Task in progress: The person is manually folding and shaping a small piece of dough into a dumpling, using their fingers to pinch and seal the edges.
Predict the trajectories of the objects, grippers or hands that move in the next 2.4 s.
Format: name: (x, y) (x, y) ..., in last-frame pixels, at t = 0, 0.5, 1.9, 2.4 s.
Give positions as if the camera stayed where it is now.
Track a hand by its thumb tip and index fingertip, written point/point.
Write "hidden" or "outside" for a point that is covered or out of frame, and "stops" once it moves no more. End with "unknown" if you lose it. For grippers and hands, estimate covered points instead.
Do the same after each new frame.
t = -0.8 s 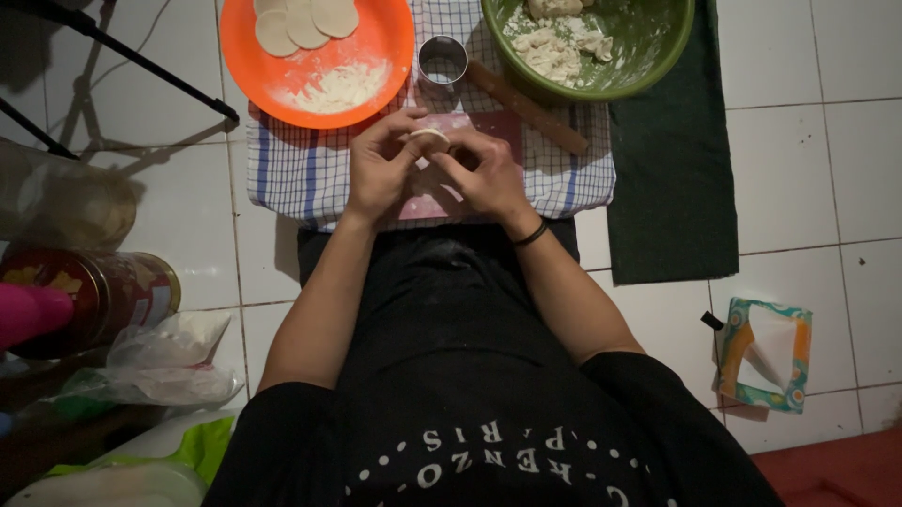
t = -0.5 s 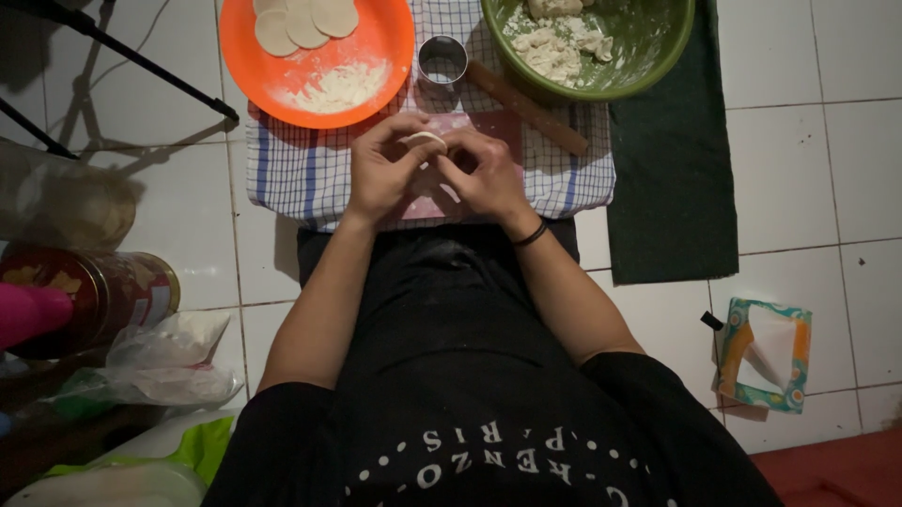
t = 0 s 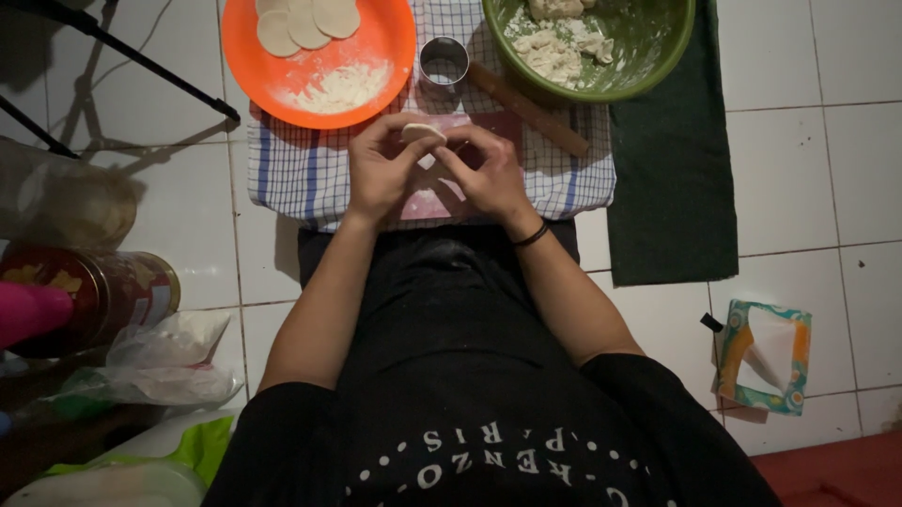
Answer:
right hand: (434, 152)/(435, 141) (433, 147)/(435, 137) (435, 142)/(438, 137) (441, 147)/(447, 104)

